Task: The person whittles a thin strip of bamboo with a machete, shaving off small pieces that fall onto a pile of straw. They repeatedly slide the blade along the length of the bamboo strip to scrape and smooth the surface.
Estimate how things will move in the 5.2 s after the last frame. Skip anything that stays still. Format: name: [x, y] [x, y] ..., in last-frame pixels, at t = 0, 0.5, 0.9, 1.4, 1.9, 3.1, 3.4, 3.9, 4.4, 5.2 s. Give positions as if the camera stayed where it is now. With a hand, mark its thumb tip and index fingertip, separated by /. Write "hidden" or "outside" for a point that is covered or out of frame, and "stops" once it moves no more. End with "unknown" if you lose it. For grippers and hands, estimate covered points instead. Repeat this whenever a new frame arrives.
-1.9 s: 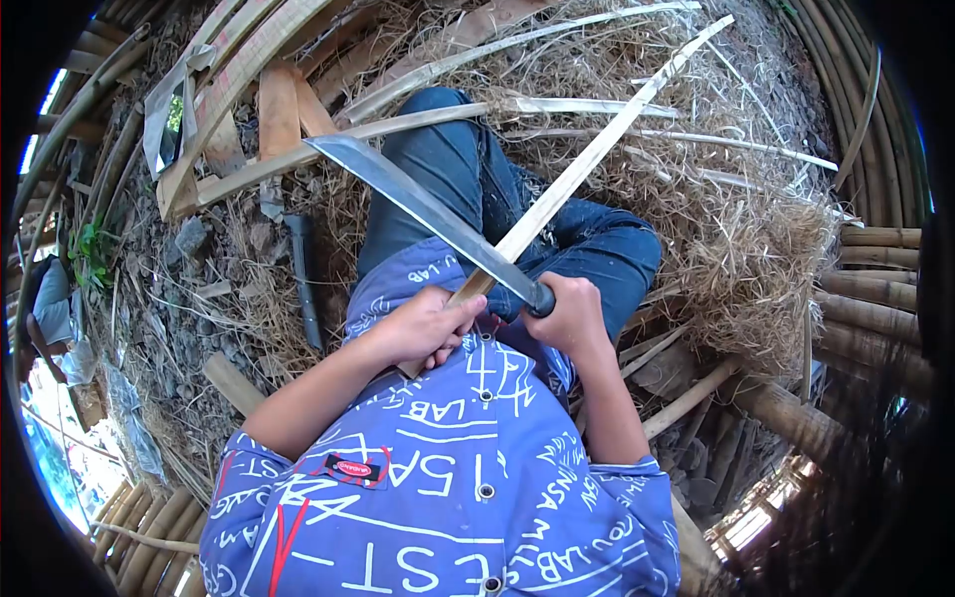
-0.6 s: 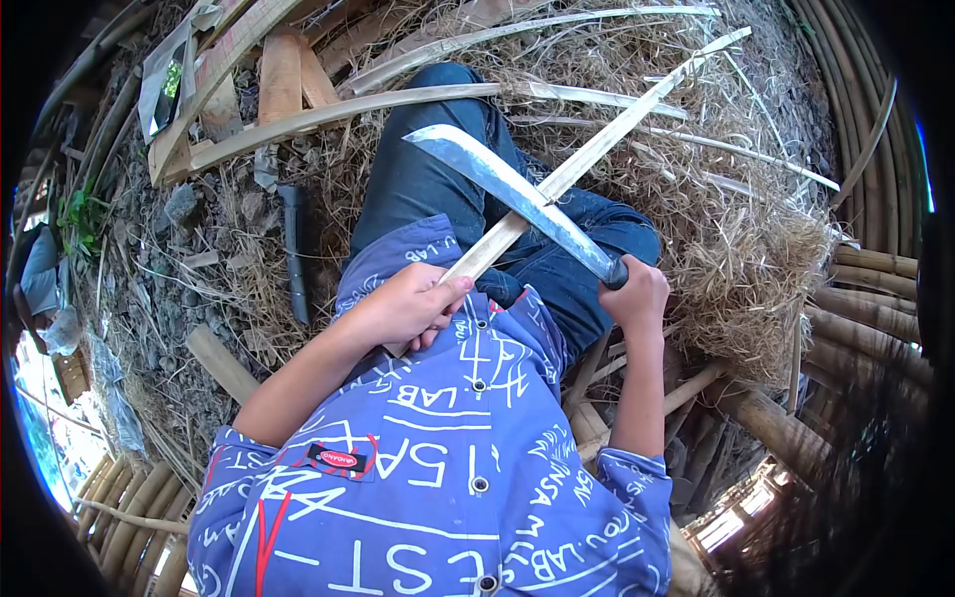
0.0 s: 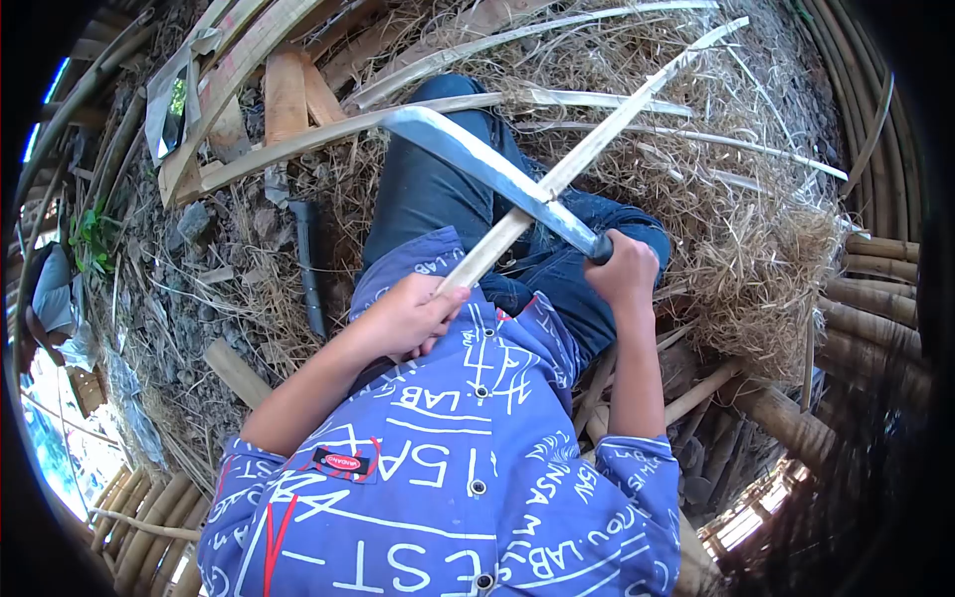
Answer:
machete with dark handle: [512, 182] [531, 151] [550, 142] [594, 125] [441, 202] [589, 125] [482, 184] [522, 166] [530, 151] [583, 108]
long thin bamboo strip: [564, 173] [567, 162] [564, 159] [561, 161] [562, 147] [576, 140] [571, 142] [565, 142] [558, 142] [555, 146]
left hand: [461, 283]/[442, 314] [461, 280]/[440, 310] [448, 287]/[425, 317] [420, 308]/[402, 336] [417, 296]/[400, 323] [400, 309]/[383, 337] [404, 298]/[390, 331] [402, 307]/[395, 335] [392, 307]/[381, 328] [388, 318]/[378, 338]
right hand: [591, 251]/[601, 245] [594, 231]/[605, 233] [602, 216]/[613, 214] [625, 202]/[631, 201] [525, 257]/[536, 248] [631, 203]/[638, 204] [555, 239]/[566, 232] [581, 237]/[588, 230] [584, 223]/[593, 217] [613, 184]/[618, 181]

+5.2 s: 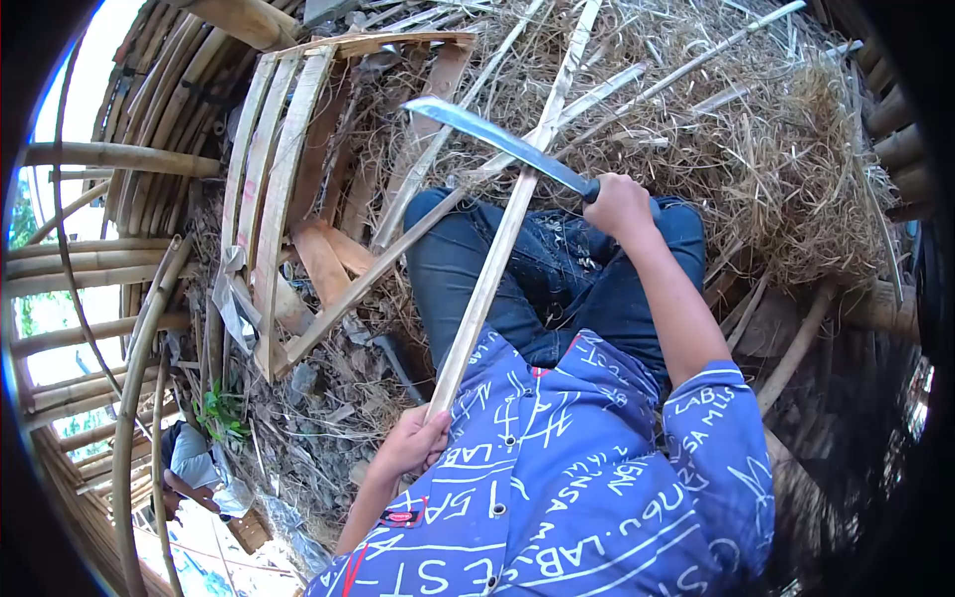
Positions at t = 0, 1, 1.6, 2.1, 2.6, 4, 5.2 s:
machete with dark handle: [527, 154] [530, 136] [518, 133] [493, 180] [505, 157] [509, 234] [556, 227]
long thin bamboo strip: [515, 209] [520, 197] [519, 182] [515, 184] [517, 186] [537, 241] [511, 249]
left hand: [445, 411]/[444, 428] [446, 415]/[447, 428] [438, 420]/[437, 430] [431, 420]/[433, 432] [432, 424]/[431, 435] [525, 405]/[525, 389] [480, 391]/[489, 397]
right hand: [594, 200]/[600, 192] [591, 175]/[598, 169] [585, 186]/[592, 175] [571, 212]/[574, 196] [581, 174]/[584, 162] [544, 349]/[553, 347] [583, 254]/[590, 288]

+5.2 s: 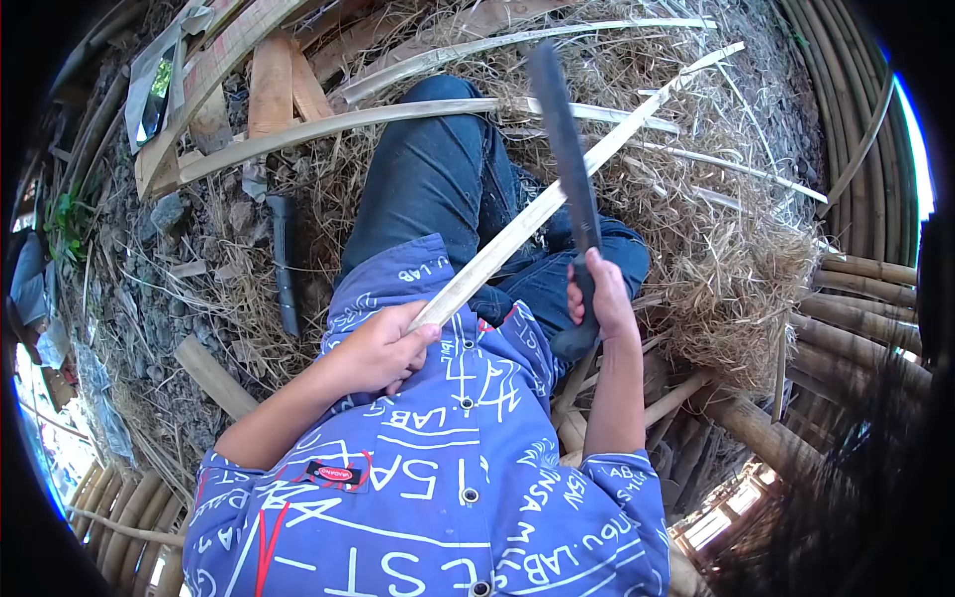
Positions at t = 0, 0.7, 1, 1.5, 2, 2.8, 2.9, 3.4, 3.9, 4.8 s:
machete with dark handle: [579, 201] [574, 206] [569, 203] [526, 217] [560, 210] [570, 218] [554, 222] [597, 214] [552, 206] [539, 212]
left hand: [435, 324]/[437, 334] [437, 322]/[437, 336] [437, 323]/[437, 336] [437, 321]/[438, 333] [445, 333]/[444, 327] [441, 321]/[442, 332] [439, 322]/[441, 334] [437, 328]/[428, 324] [419, 322]/[411, 318] [415, 316]/[410, 311]
right hand: [591, 241]/[572, 271] [591, 252]/[566, 280] [585, 246]/[564, 274] [549, 262]/[527, 294] [566, 252]/[543, 281] [586, 262]/[564, 285] [567, 267]/[544, 292] [609, 245]/[582, 268] [579, 253]/[554, 280] [565, 248]/[544, 279]

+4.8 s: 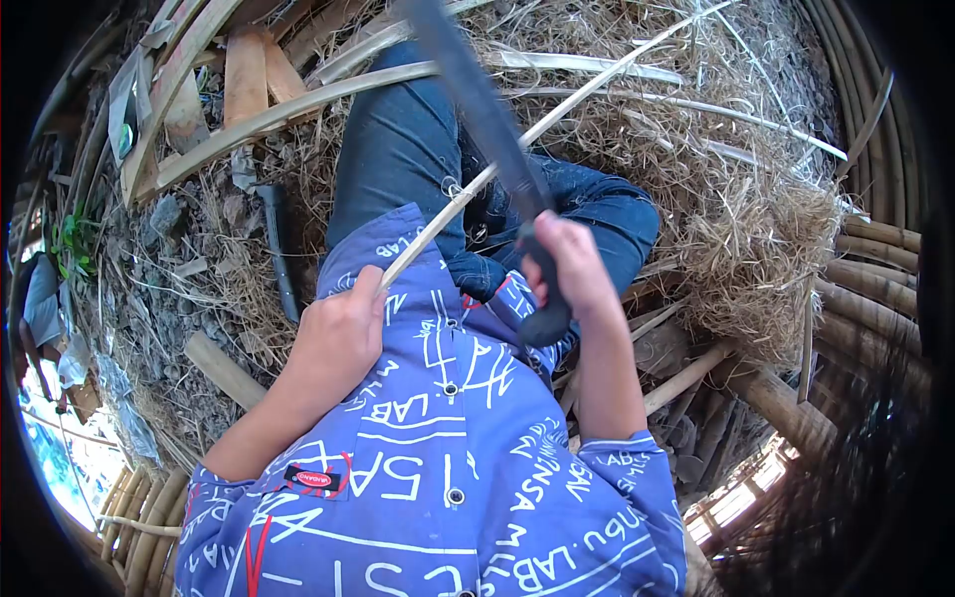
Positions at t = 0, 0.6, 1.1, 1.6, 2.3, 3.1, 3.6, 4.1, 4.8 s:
machete with dark handle: [513, 167] [568, 139] [542, 142] [588, 135] [563, 131] [618, 122] [588, 129] [543, 146] [563, 146]
long thin bamboo strip: [528, 139] [526, 135] [524, 127] [521, 136] [508, 137] [535, 124] [536, 121] [527, 122] [527, 125]
right hand: [546, 205]/[528, 243] [589, 173]/[568, 204] [554, 188]/[538, 217] [597, 171]/[574, 197] [577, 167]/[559, 195] [625, 175]/[607, 197] [612, 182]/[596, 207] [576, 206]/[564, 230] [575, 212]/[554, 236]

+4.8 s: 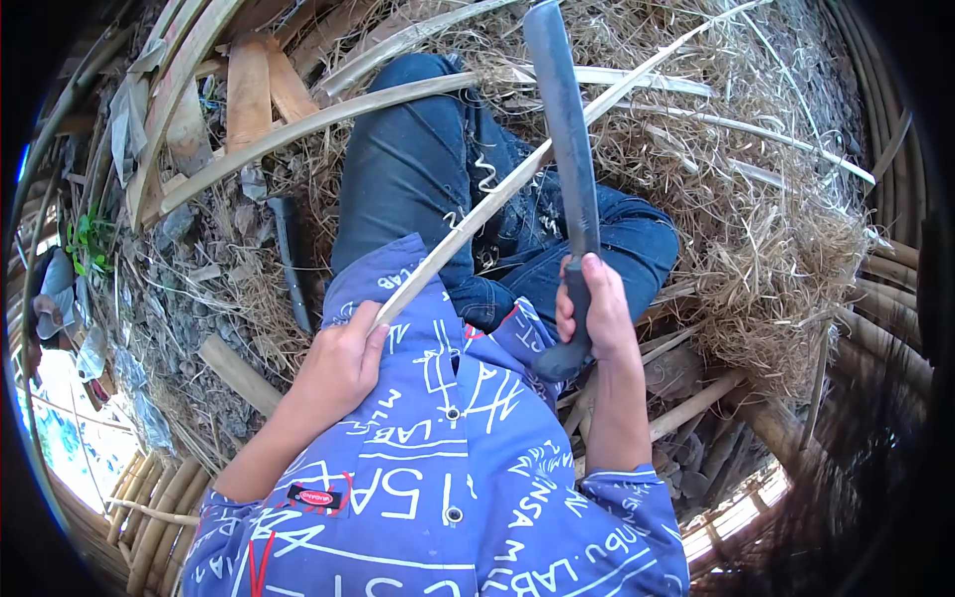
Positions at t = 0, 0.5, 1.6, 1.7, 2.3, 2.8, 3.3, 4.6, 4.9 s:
machete with dark handle: [576, 179] [536, 192] [499, 220] [472, 229] [515, 213] [516, 207] [512, 200] [508, 207] [504, 214]
long thin bamboo strip: [537, 157] [535, 161] [519, 171] [520, 171] [514, 177] [516, 169] [502, 177] [498, 182] [476, 183]
left hand: [381, 323]/[378, 321] [383, 323]/[378, 319] [381, 322]/[378, 319] [377, 325]/[373, 323] [385, 325]/[382, 325] [379, 321]/[375, 319] [377, 320]/[374, 317] [375, 318]/[373, 320] [364, 307]/[368, 321]
right hand: [585, 253]/[562, 276] [584, 263]/[573, 289] [534, 278]/[524, 305] [532, 287]/[525, 314] [567, 278]/[553, 299] [559, 268]/[545, 294] [558, 255]/[548, 280] [545, 288]/[535, 311] [540, 286]/[529, 314]

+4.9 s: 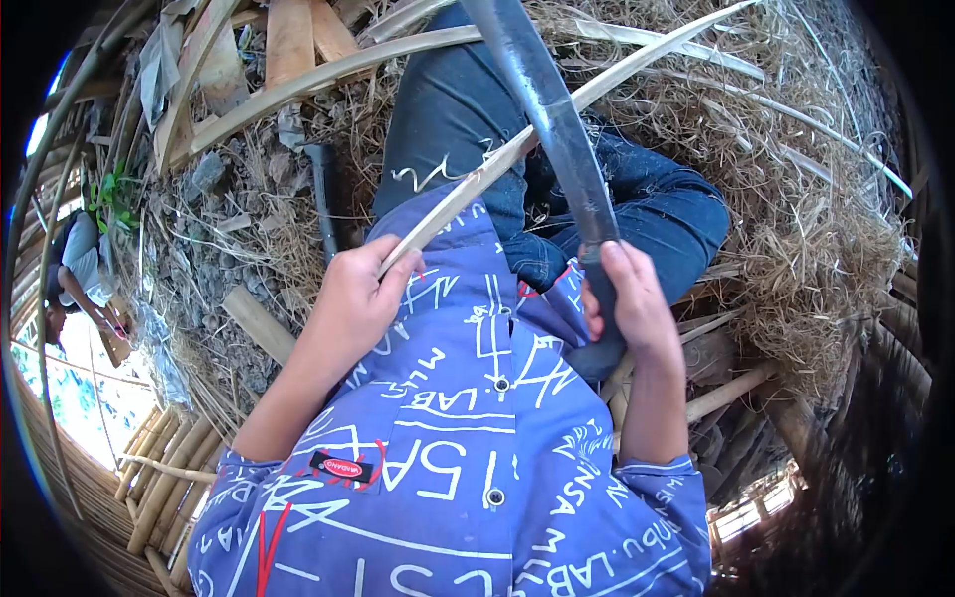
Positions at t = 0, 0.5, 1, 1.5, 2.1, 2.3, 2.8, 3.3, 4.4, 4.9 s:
machete with dark handle: [571, 161] [519, 175] [514, 177] [590, 151] [624, 120] [626, 98] [645, 95] [595, 92] [539, 113] [710, 70]
long thin bamboo strip: [543, 127] [515, 131] [507, 136] [514, 125] [548, 108] [566, 100] [550, 85] [549, 85] [555, 82] [564, 64]
left hand: [412, 250]/[415, 266] [390, 250]/[388, 267] [373, 251]/[358, 256] [371, 245]/[355, 248] [376, 239]/[354, 242] [383, 248]/[362, 255] [367, 220]/[357, 226] [362, 214]/[349, 224] [380, 216]/[365, 231] [375, 213]/[359, 232]
right hand: [606, 241]/[590, 271] [581, 252]/[566, 281] [575, 255]/[557, 279] [622, 222]/[587, 252] [604, 182]/[598, 200] [612, 188]/[623, 197] [624, 168]/[631, 181] [607, 169]/[611, 180] [555, 220]/[561, 222] [705, 112]/[698, 131]

